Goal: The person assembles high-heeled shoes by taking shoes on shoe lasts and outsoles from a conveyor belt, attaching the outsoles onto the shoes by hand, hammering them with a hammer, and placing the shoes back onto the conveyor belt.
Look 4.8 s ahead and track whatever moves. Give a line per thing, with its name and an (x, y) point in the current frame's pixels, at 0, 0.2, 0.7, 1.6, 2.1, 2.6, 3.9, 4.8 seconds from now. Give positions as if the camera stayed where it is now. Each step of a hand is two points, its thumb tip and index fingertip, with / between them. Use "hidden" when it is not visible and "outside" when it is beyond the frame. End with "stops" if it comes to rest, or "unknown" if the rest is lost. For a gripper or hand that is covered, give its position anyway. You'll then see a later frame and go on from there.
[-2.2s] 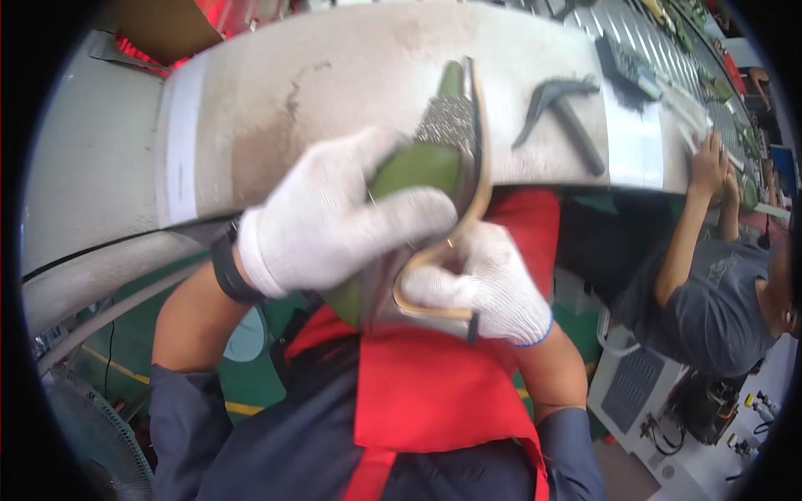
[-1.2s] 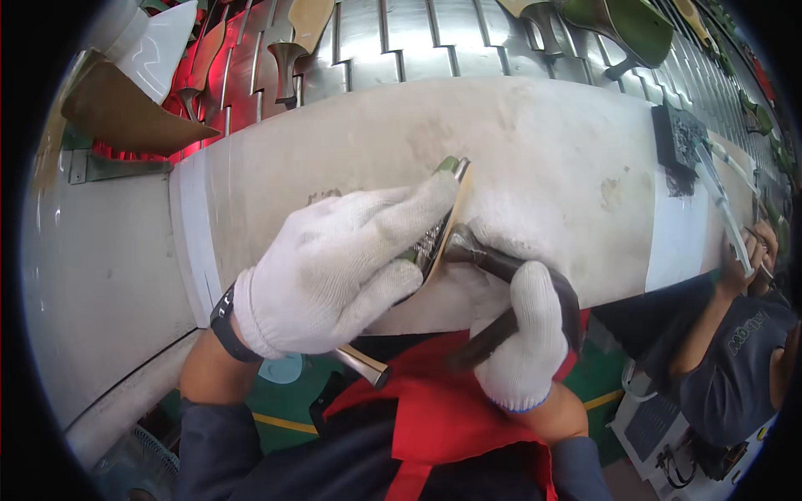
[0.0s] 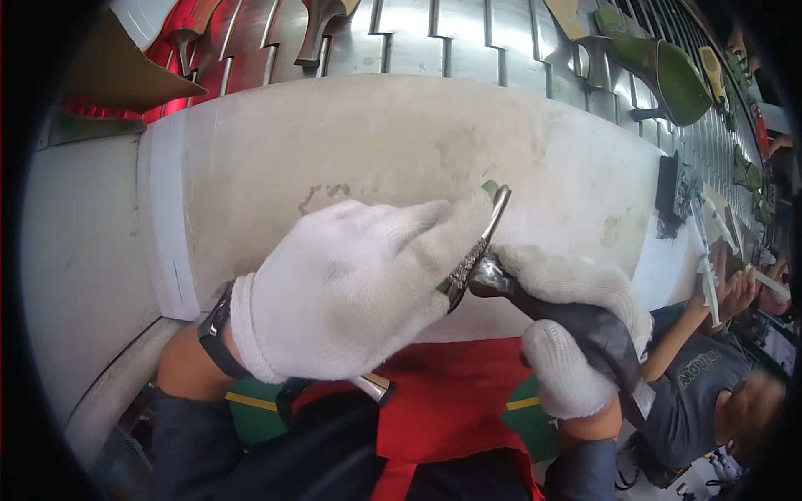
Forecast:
high-heeled shoe on green last: (432, 282) (437, 279) (419, 289) (390, 303) (376, 298) (376, 300) (416, 281) (378, 417)
cobbler's hammer: (576, 326) (583, 296) (568, 315) (372, 429) (391, 417) (374, 429) (564, 211) outside
left hand: (408, 291)/(489, 196) (413, 300)/(490, 202) (410, 276)/(467, 195) (399, 266)/(442, 185) (387, 277)/(407, 225) (390, 283)/(408, 231) (443, 285)/(429, 149) (475, 434)/(522, 452)
right hand: (514, 329)/(528, 272) (540, 288)/(534, 241) (522, 312)/(522, 242) (356, 375)/(364, 363) (375, 375)/(380, 359) (357, 389)/(347, 364) (506, 151)/(494, 130) outside/(573, 492)

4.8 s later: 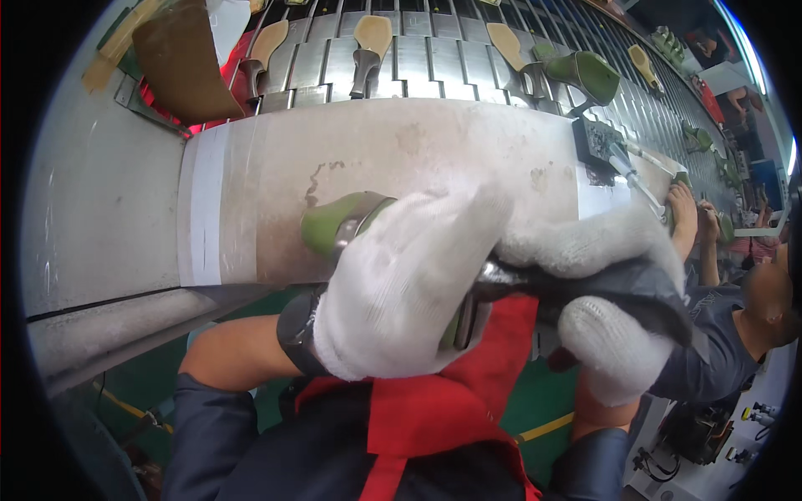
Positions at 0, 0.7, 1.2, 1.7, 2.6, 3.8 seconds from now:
high-heeled shoe on green last: (388, 244) (354, 217) (347, 214) (353, 214) (358, 219) (374, 225)
cobbler's hammer: (595, 288) (492, 273) (477, 286) (473, 353) (475, 229) (446, 139)
left hand: (473, 296)/(493, 212) (393, 262)/(385, 227) (387, 266)/(389, 238) (391, 264)/(393, 231) (400, 268)/(396, 260) (368, 273)/(364, 150)
right hand: (561, 320)/(560, 250) (458, 280)/(454, 247) (428, 311)/(437, 270) (427, 362)/(420, 331) (439, 252)/(453, 228) (434, 109)/(432, 112)

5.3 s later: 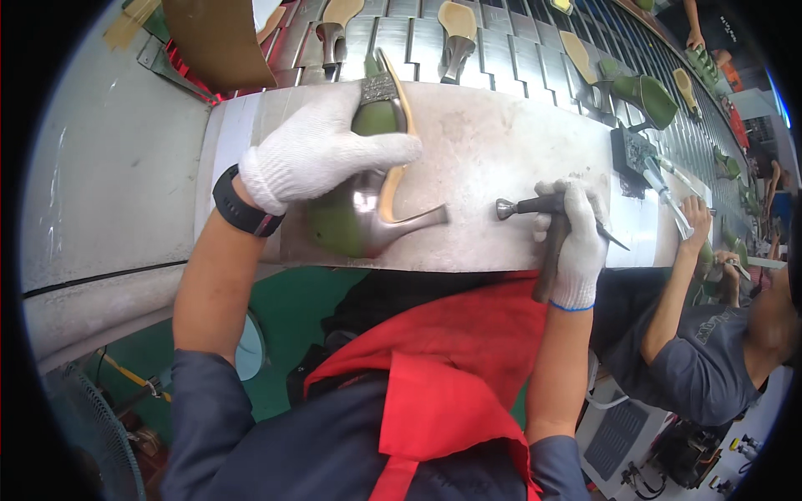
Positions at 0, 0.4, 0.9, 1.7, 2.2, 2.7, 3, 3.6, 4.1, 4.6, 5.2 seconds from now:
high-heeled shoe on green last: (370, 169) (444, 219) (452, 223) (456, 216) (374, 92) (393, 32) (421, 18) (418, 12) stops
cobbler's hammer: (558, 213) (544, 227) (549, 221) (569, 169) (542, 172) (537, 164) stops
shoe upper on green last: hidden hidden hidden hidden outside outside outside outside outside (393, 162) (288, 201)
tan outsole with metallic heel: (581, 63) (581, 63) (581, 63) (581, 63) (581, 63) (581, 63) (590, 59) outside outside (460, 177) (452, 139)
left hand: (404, 137)/(393, 108) (458, 225)/(451, 159) (449, 236)/(457, 172) (450, 240)/(457, 162) (435, 64)/(397, 32) (421, 23)/outside (420, 52)/outside (460, 161)/(464, 109) (457, 155)/(464, 104) (406, 154)/(420, 106) (305, 216)/(292, 150)
right hand: (573, 184)/(559, 184) (536, 212)/(527, 199) (567, 220)/(552, 202) (535, 184)/(525, 161) (552, 185)/(561, 161) (554, 53)/(553, 47) (591, 75)/(595, 77) outside outside (455, 156)/(437, 146) (443, 146)/(432, 155)

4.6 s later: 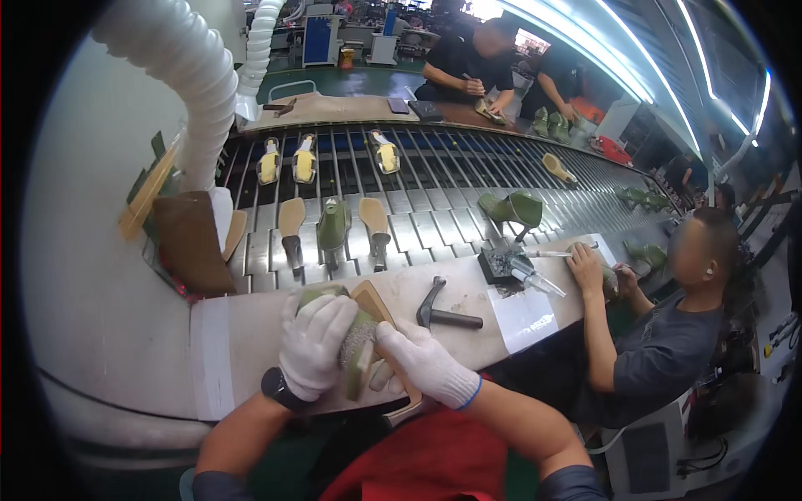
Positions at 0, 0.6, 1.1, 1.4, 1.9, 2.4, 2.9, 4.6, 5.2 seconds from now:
shoe upper on green last: (345, 336) (291, 364) (318, 377) (317, 374) (315, 371) (303, 371) (322, 350) (337, 357) (323, 394)
tan outsole with metallic heel: (386, 336) (377, 314) (371, 314) (368, 315) (414, 400) (404, 389) (414, 387) (390, 368) (324, 433)
left hand: (351, 330)/(352, 301) (303, 371)/(293, 334) (359, 421)/(359, 405) (357, 420)/(358, 404) (354, 417)/(354, 397) (316, 389)/(315, 357) (310, 322)/(318, 278) (309, 301)/(373, 295) (254, 390)/(309, 356)
right hand: (378, 325)/(368, 321) (372, 320)/(368, 327) (363, 335)/(371, 354) (363, 345)/(371, 352) (455, 428)/(446, 409) (427, 377)/(398, 378) (422, 393)/(387, 388) (392, 370)/(368, 375) (333, 452)/(333, 440)

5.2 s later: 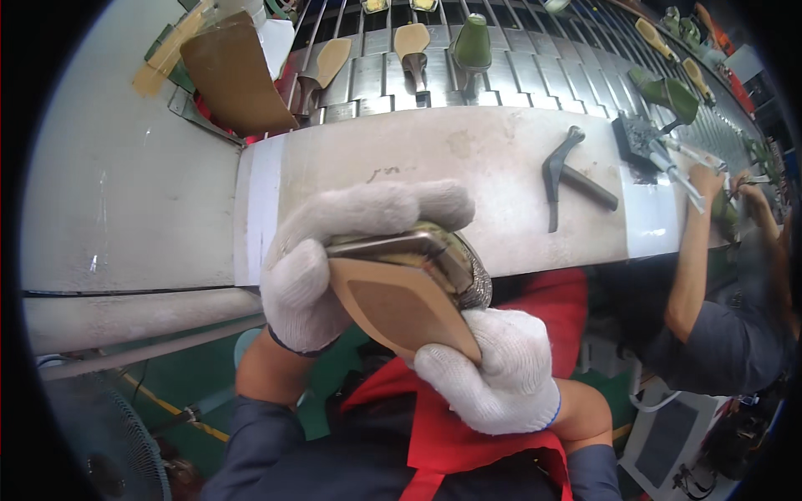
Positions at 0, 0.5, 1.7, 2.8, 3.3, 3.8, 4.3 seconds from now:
shoe upper on green last: (426, 257) (420, 261) (470, 195) (385, 294) (429, 194) (426, 195) (431, 189)
tan outsole with metallic heel: (411, 319) (400, 318) (539, 211) (393, 351) (430, 257) stops
left hand: (299, 246)/(414, 186) (270, 252)/(383, 186) (478, 152)/(502, 69) (365, 333)/(345, 274) (356, 257)/(366, 244) (373, 252)/(373, 239) (369, 249)/(373, 240)
right hand: (417, 352)/(420, 331) (405, 356)/(412, 333) (562, 189)/(517, 189) (400, 369)/(417, 348) (455, 260)/(463, 255) (466, 258)/(460, 246) (462, 252)/(448, 233)

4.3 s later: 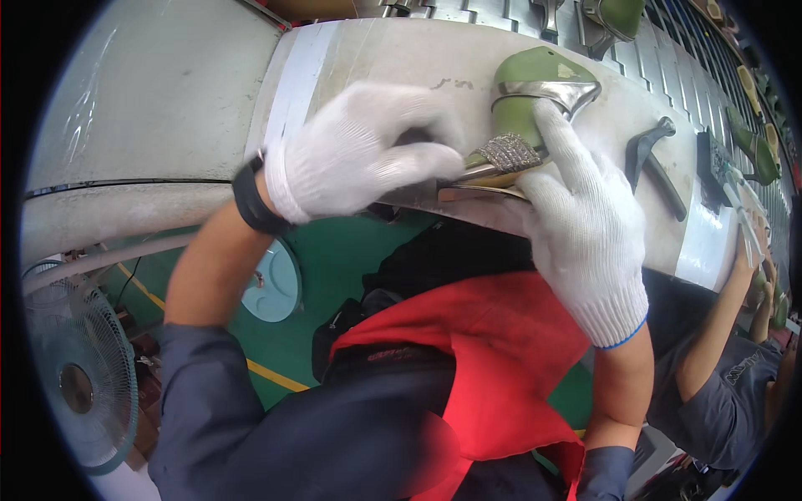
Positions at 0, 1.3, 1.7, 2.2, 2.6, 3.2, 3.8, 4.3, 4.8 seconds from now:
shoe upper on green last: (526, 119) (526, 118) (533, 119) (558, 106) (530, 147) (497, 135) (488, 132) (521, 171) (527, 178)
tan outsole with metallic heel: (499, 193) (526, 181) (541, 170) (565, 175) (585, 180) (514, 175) (506, 164) (497, 193) (557, 187)
left hand: (430, 167)/(437, 157) (482, 174)/(486, 140) (491, 170)/(513, 131) (551, 144)/(538, 120) (583, 85)/(578, 61) (510, 17)/(558, 103) (509, 19)/(553, 105) (512, 52)/(533, 86) (583, 63)/(596, 82)
right hand: (538, 203)/(532, 177) (566, 196)/(563, 173) (572, 183)/(562, 147) (574, 180)/(572, 146) (645, 161)/(676, 109) (531, 196)/(534, 141) (529, 207)/(519, 118) (576, 111)/(570, 98) (583, 112)/(585, 99)

